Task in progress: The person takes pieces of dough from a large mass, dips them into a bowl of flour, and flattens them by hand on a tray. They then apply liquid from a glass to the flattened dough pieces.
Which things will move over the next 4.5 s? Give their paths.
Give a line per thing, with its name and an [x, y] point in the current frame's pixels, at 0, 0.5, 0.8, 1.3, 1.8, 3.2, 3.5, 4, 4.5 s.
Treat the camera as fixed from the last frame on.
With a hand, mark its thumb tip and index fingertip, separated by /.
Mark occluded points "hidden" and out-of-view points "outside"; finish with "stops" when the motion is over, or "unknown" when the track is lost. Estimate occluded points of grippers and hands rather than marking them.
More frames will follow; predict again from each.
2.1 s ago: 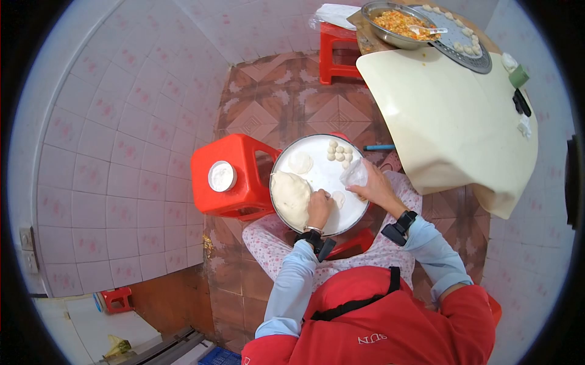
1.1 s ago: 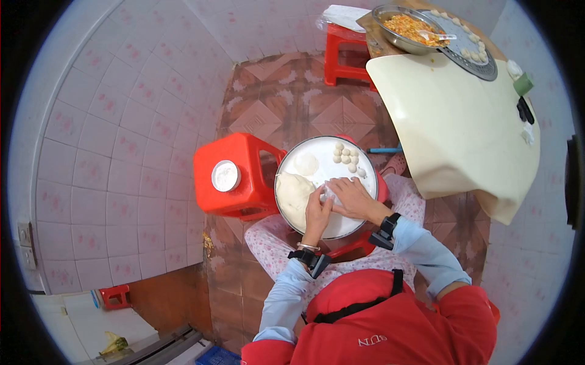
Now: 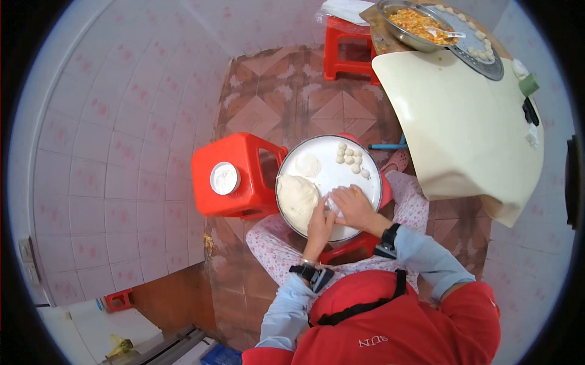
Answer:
clear drinking glass: [336, 204] [333, 197] [337, 210] [363, 186] [372, 188] [348, 207] [344, 192] [350, 214] [358, 207]
left hand: [333, 210]/[326, 198] [328, 197]/[322, 187] [334, 213]/[324, 197] [325, 208]/[324, 202] [337, 198]/[332, 196] [345, 211]/[338, 196] [339, 188]/[333, 177] [347, 224]/[339, 206] [328, 200]/[328, 194]
right hand: [332, 217]/[332, 195] [329, 206]/[330, 188] [335, 222]/[332, 196] [357, 199]/[368, 165] [367, 196]/[378, 168] [349, 222]/[343, 195] [342, 211]/[337, 179] [353, 228]/[345, 204] [361, 226]/[362, 194]

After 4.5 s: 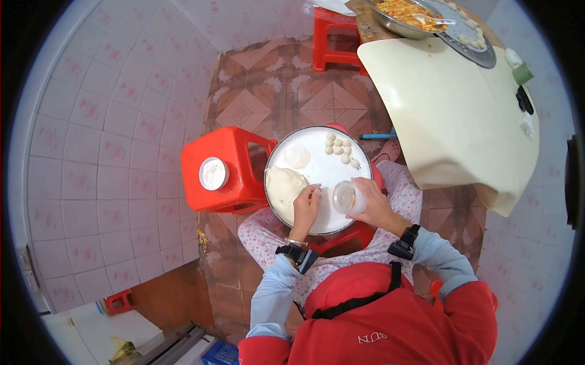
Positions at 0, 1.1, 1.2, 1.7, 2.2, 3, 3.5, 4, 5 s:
clear drinking glass: [348, 198] [339, 186] [336, 192] [336, 173] [338, 195] [358, 185] [371, 178] [372, 178] [362, 177]
left hand: [317, 191]/[318, 185] [324, 187]/[321, 176] [331, 196]/[326, 180] [329, 167]/[323, 158] [324, 203]/[320, 192] [328, 183]/[323, 180] [329, 182]/[324, 180] [334, 182]/[329, 173] [324, 183]/[323, 181]
right hand: [352, 217]/[351, 184] [340, 205]/[337, 170] [339, 206]/[331, 174] [335, 188]/[330, 160] [345, 209]/[333, 182] unknown

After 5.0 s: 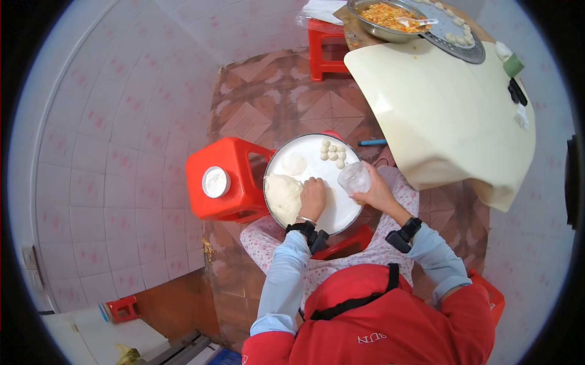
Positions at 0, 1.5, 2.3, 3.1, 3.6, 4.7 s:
clear drinking glass: [356, 180] [330, 188] [333, 199] [361, 178] [359, 180] [334, 177]
left hand: [321, 188]/[320, 186] [328, 200]/[320, 185] [326, 212]/[322, 201] [325, 205]/[325, 193] [337, 212]/[334, 199] [328, 179]/[325, 166]
right hand: [352, 196]/[364, 161] [337, 202]/[324, 178] [338, 212]/[326, 190] [354, 189]/[369, 160] [353, 191]/[367, 163] [336, 193]/[329, 163]

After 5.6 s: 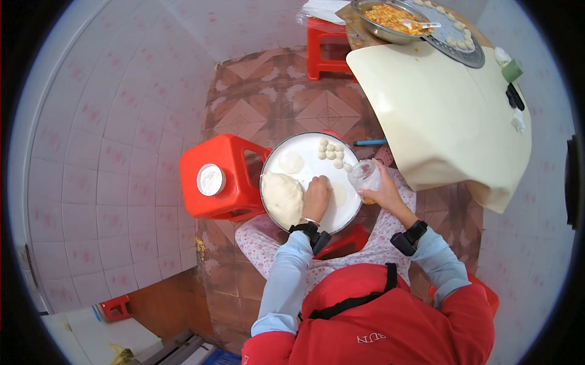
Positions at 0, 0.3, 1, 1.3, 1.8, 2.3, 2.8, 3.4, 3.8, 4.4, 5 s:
clear drinking glass: [366, 180] [364, 181] [363, 181] [352, 185] [329, 190] [329, 175] [351, 171] [358, 179] [360, 179] [362, 179] [333, 174]
flat round dough wrapper: [335, 194] [336, 194] [326, 191] [323, 190] [323, 190] [323, 190] [323, 190] [326, 189] [328, 189] [322, 185] [317, 187]
left hand: [328, 189]/[327, 182] [328, 188]/[324, 182] [317, 191]/[312, 186] [317, 215]/[315, 201] [317, 201]/[311, 188] [328, 172]/[321, 160] [320, 211]/[321, 200] [319, 203]/[322, 194] [320, 185]/[317, 179] [320, 191]/[314, 184] [336, 214]/[328, 197]
right hand: [359, 193]/[374, 160] [358, 195]/[372, 162] [357, 196]/[372, 163] [351, 203]/[360, 166] [329, 206]/[327, 173] [325, 190]/[327, 160] [344, 182]/[361, 154] [350, 186]/[367, 161] [353, 186]/[368, 162] [355, 187]/[370, 162] [332, 191]/[337, 157]

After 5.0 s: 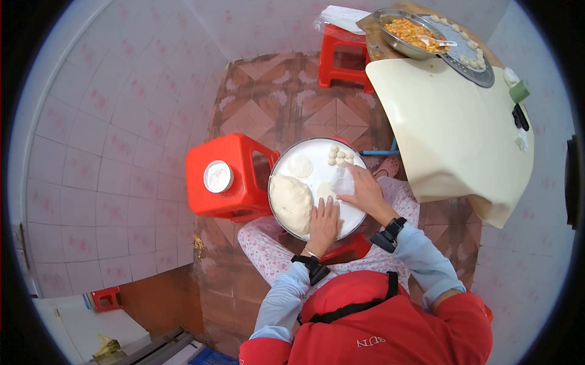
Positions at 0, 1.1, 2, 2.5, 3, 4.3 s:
clear drinking glass: [344, 181] [363, 189] [363, 189] [326, 200] [359, 184] [368, 197]
flat round dough wrapper: [325, 193] [331, 190] [335, 201] [335, 201] [335, 201] [301, 166]
left hand: [341, 221]/[335, 203] [322, 188]/[323, 182] [322, 217]/[320, 210] [337, 231]/[332, 218] [326, 209]/[326, 198] [292, 160]/[290, 155]
right hand: [341, 197]/[349, 164] [356, 200]/[373, 170] [357, 202]/[374, 171] [326, 214]/[311, 192] [351, 191]/[363, 161] [362, 207]/[375, 178]

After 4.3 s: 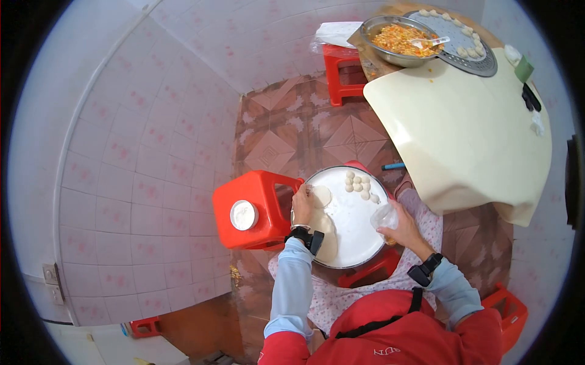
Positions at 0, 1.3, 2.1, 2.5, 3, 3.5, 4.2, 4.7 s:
clear drinking glass: [386, 220] [372, 219] [378, 220] [376, 221] [377, 219] [380, 216] [381, 217] [370, 213]
small dough ball: [349, 188] [349, 188] [349, 188] [349, 188] [349, 188] [348, 188] [351, 217] [355, 224]
left hand: [310, 191]/[308, 186] [245, 213]/[243, 211] [319, 212]/[321, 204] [335, 211]/[330, 198] [334, 215]/[326, 203] [353, 188]/[345, 185] [351, 226]/[349, 216] [339, 226]/[339, 217]
right hand: [380, 232]/[391, 200] [368, 234]/[376, 201] [373, 233]/[381, 202] [372, 235]/[380, 203] [373, 234]/[382, 201] [376, 231]/[388, 198] [376, 232]/[386, 198] [368, 229]/[375, 195]

